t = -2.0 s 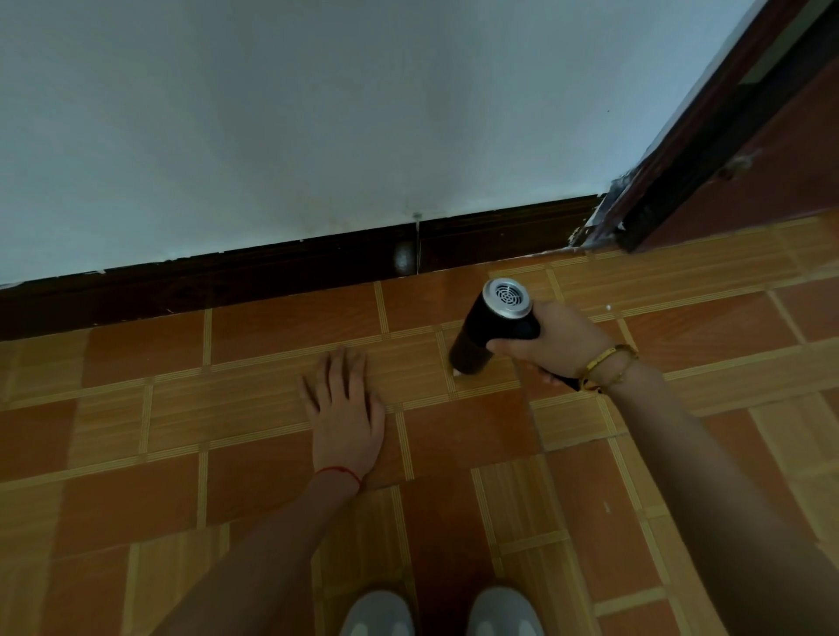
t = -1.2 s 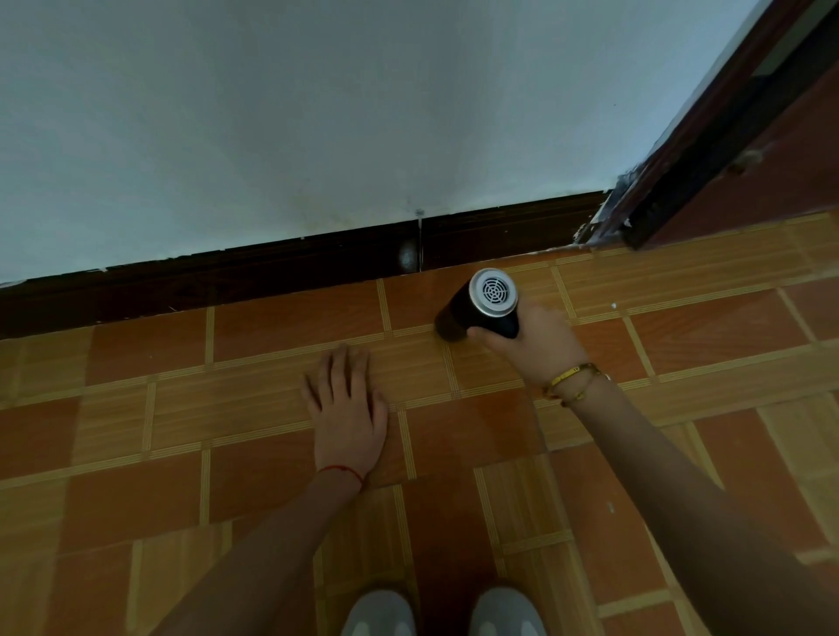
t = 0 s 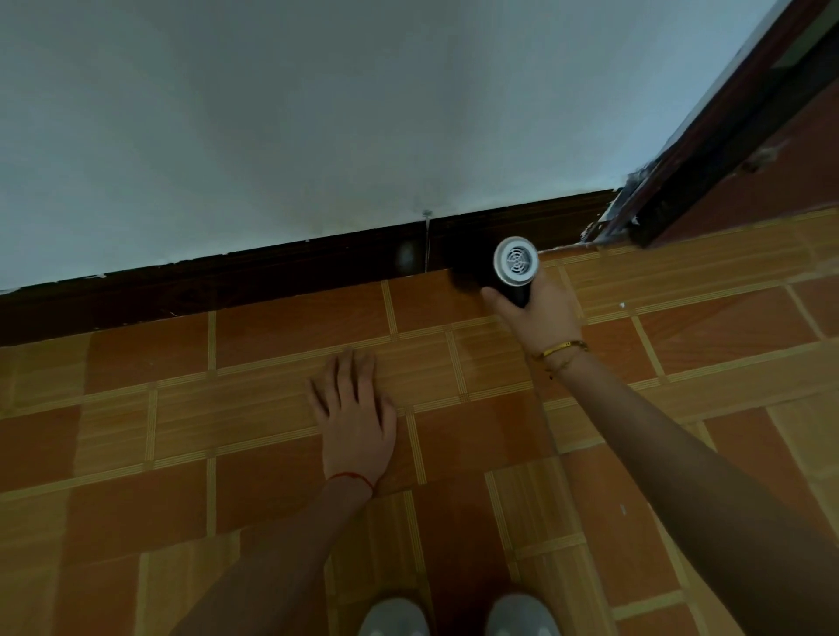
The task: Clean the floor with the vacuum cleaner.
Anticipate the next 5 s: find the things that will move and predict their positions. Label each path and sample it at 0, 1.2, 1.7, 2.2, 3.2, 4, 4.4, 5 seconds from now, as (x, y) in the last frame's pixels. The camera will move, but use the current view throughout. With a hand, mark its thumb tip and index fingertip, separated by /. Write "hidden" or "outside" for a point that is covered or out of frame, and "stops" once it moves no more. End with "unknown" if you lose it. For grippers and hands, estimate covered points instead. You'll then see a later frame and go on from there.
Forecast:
black handheld vacuum cleaner: (502, 269) (586, 276) (643, 265) (680, 279) (677, 354) (701, 473) (669, 429) (617, 318)
left hand: (382, 395)/(366, 359) (479, 372)/(470, 339) (481, 371)/(470, 340) (491, 374)/(475, 341) (517, 404)/(505, 366) (517, 404)/(505, 366) (489, 403)/(475, 367) (480, 403)/(463, 365)
right hand: (484, 288)/(516, 262) (568, 296)/(596, 289) (625, 284)/(655, 272) (672, 294)/(691, 270) (671, 373)/(688, 347) (709, 503)/(683, 445) (675, 455)/(666, 412) (607, 337)/(632, 307)

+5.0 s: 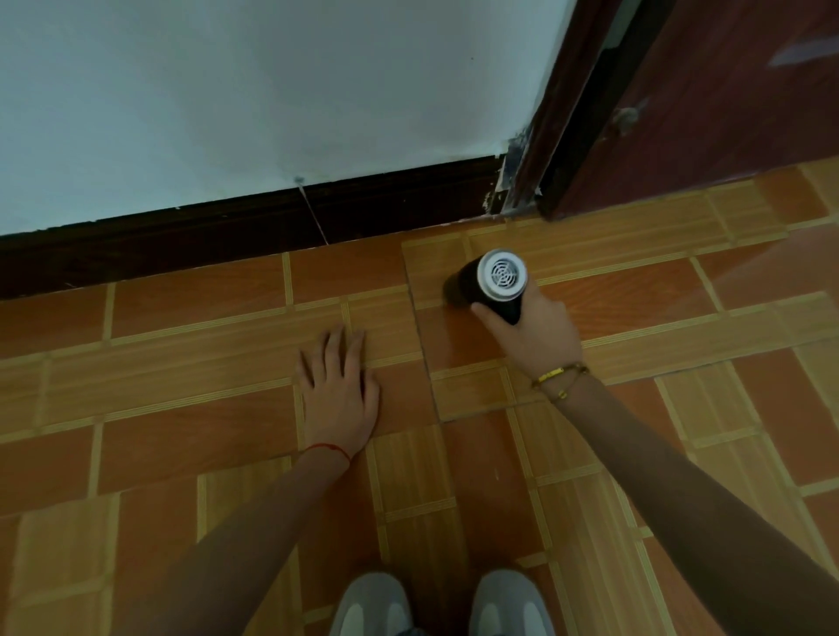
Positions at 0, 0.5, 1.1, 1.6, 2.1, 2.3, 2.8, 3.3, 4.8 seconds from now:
black handheld vacuum cleaner: (490, 283) (471, 232) (480, 225) (510, 221) (463, 228) (415, 240) (322, 247) (270, 259) (488, 226)
left hand: (368, 371)/(356, 334) (368, 370)/(357, 334) (369, 370)/(357, 334) (369, 369)/(357, 333) (332, 371)/(319, 338) (301, 376)/(284, 343) (271, 385)/(254, 353) (272, 387)/(255, 354) (337, 373)/(323, 340)
right hand: (475, 302)/(510, 273) (453, 248)/(495, 217) (461, 240)/(504, 211) (489, 236)/(540, 213) (444, 244)/(488, 218) (398, 255)/(436, 223) (307, 266)/(344, 228) (258, 274)/(290, 231) (472, 241)/(519, 219)

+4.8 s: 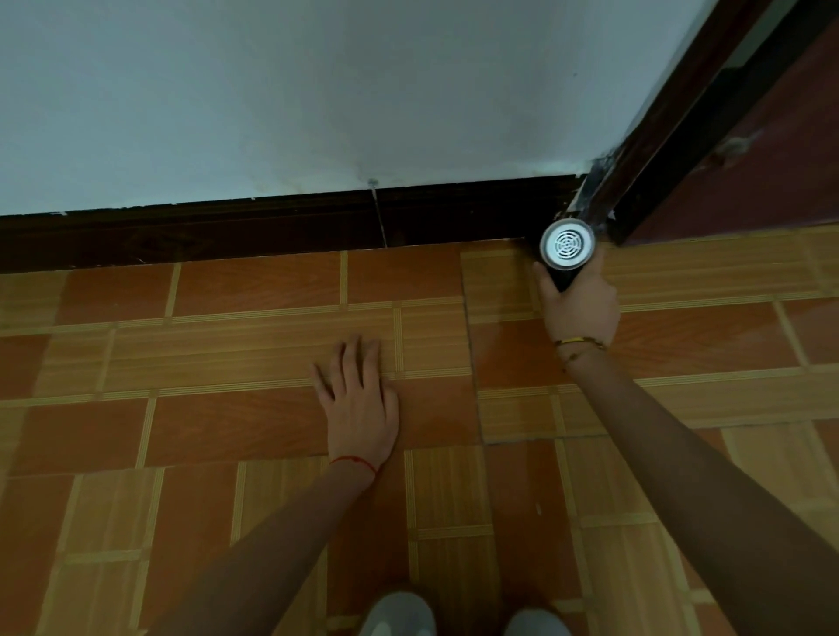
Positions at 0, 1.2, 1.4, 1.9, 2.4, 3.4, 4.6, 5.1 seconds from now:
black handheld vacuum cleaner: (558, 248) (556, 248) (551, 251) (563, 251) (491, 260) (480, 254) (270, 257) (357, 255)
left hand: (384, 380)/(372, 344) (385, 380)/(372, 344) (385, 381)/(372, 344) (385, 380)/(373, 344) (384, 380)/(372, 343) (336, 399)/(326, 364) stops
right hand: (541, 262)/(593, 244) (534, 263)/(579, 252) (530, 265)/(581, 247) (541, 265)/(592, 248) (475, 274)/(511, 253) (461, 271)/(507, 243) (262, 275)/(284, 231) (349, 275)/(372, 228)

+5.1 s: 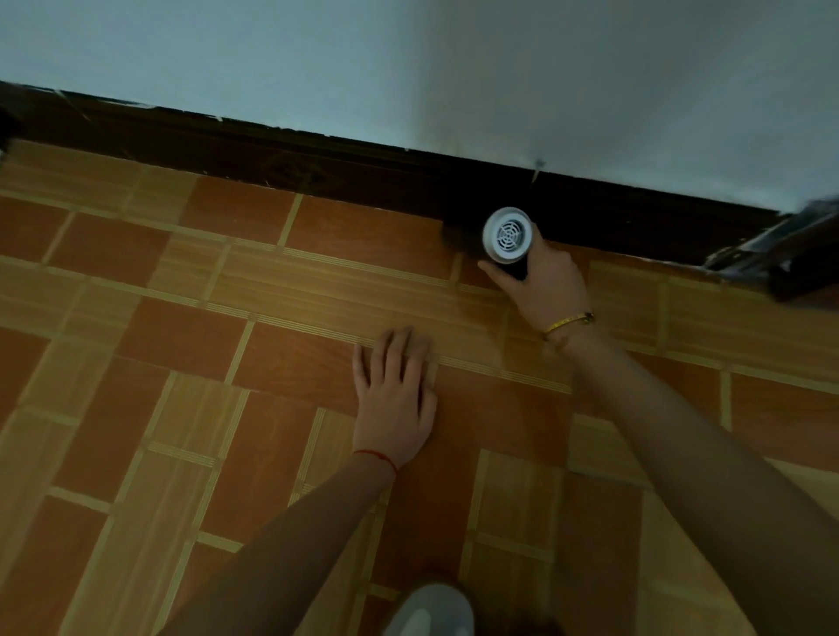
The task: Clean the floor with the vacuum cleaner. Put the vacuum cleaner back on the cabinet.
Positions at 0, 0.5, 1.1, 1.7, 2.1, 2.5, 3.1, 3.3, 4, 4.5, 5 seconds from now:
black handheld vacuum cleaner: (493, 240) (675, 287) (625, 409) (647, 365) hidden hidden hidden hidden hidden hidden hidden
left hand: (426, 382)/(423, 342) (431, 381)/(426, 345) (492, 380)/(507, 376) (484, 373)/(497, 358) unknown
right hand: (481, 259)/(516, 215) (642, 296)/(652, 324) (624, 415)/(600, 448) (655, 381)/(599, 394) unknown

